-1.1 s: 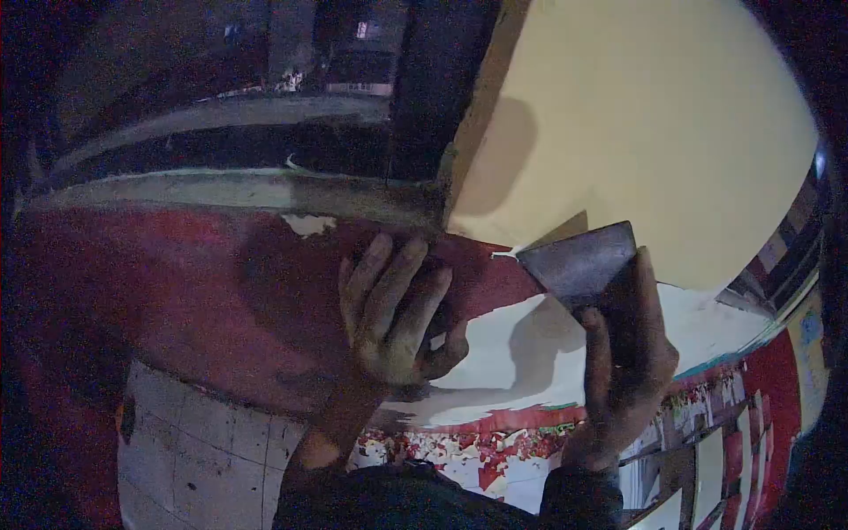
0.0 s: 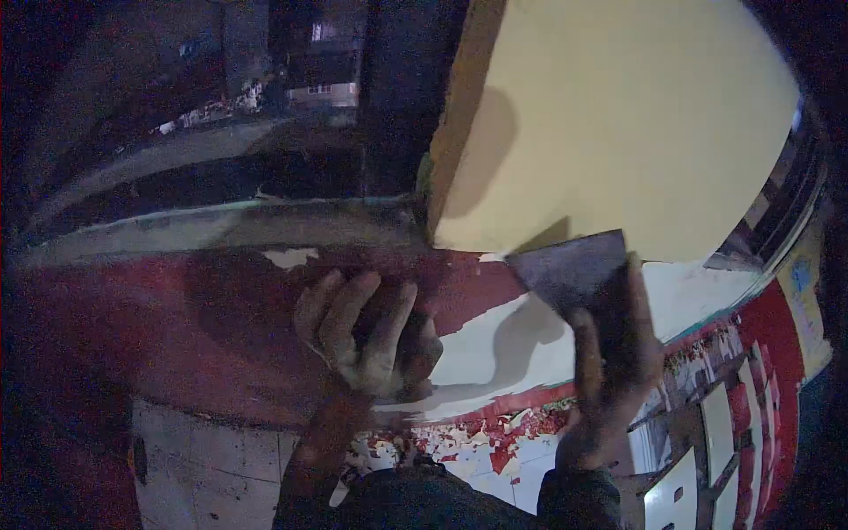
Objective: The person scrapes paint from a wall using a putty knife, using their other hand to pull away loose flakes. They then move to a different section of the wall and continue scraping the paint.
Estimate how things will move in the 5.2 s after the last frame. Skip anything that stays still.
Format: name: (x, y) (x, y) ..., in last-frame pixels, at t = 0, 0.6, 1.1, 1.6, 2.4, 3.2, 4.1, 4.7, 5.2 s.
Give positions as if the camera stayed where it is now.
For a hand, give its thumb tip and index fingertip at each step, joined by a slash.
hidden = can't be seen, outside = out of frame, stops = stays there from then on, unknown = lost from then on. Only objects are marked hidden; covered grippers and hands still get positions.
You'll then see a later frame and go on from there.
metal putty knife: (586, 281) (545, 273) (549, 278) (561, 270) (536, 271) (573, 277) (574, 292) (592, 295) (564, 281)
left hand: (424, 326)/(407, 286) (426, 331)/(407, 288) (416, 332)/(404, 300) (413, 333)/(401, 304) (415, 335)/(406, 309) (410, 337)/(399, 312) (408, 341)/(397, 309) (453, 346)/(461, 316) (442, 324)/(441, 286)
right hand: (566, 321)/(608, 259) (549, 309)/(594, 247) (552, 308)/(593, 243) (555, 307)/(602, 242) (544, 306)/(583, 243) (558, 309)/(594, 245) (567, 321)/(605, 266) (582, 323)/(622, 271) (540, 318)/(592, 262)

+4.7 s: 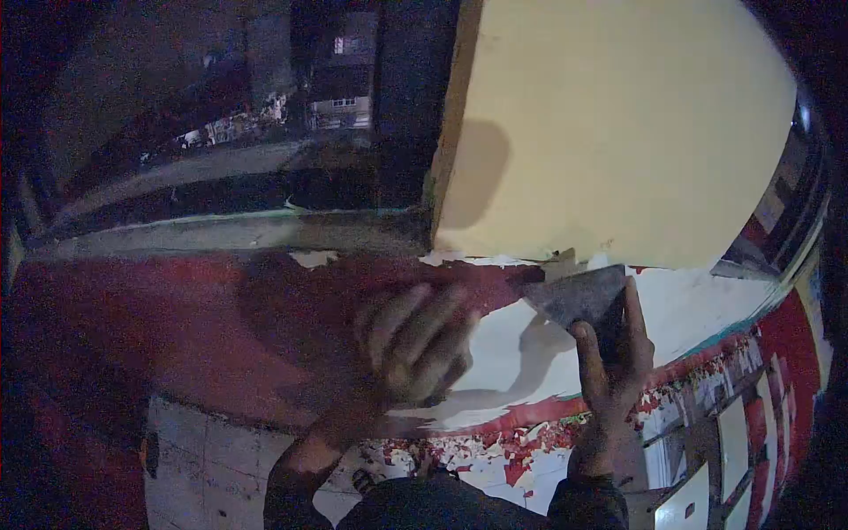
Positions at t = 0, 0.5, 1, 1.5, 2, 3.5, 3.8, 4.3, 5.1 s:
metal putty knife: (588, 299) (559, 286) (619, 296) (592, 252) (578, 256) (620, 246) (610, 239) (551, 240) (467, 265)
left hand: (457, 344)/(464, 316) (446, 322)/(445, 288) (482, 339)/(485, 309) (468, 379)/(484, 362) (467, 380)/(482, 364) (403, 348)/(389, 319) (394, 344)/(386, 323) (402, 321)/(398, 298) (391, 360)/(373, 323)
right hand: (579, 326)/(617, 277) (536, 320)/(586, 268) (605, 318)/(646, 275) (629, 274)/(612, 225) (620, 278)/(595, 229) (618, 280)/(617, 229) (624, 272)/(627, 215) (580, 283)/(550, 230) (538, 280)/(507, 225)

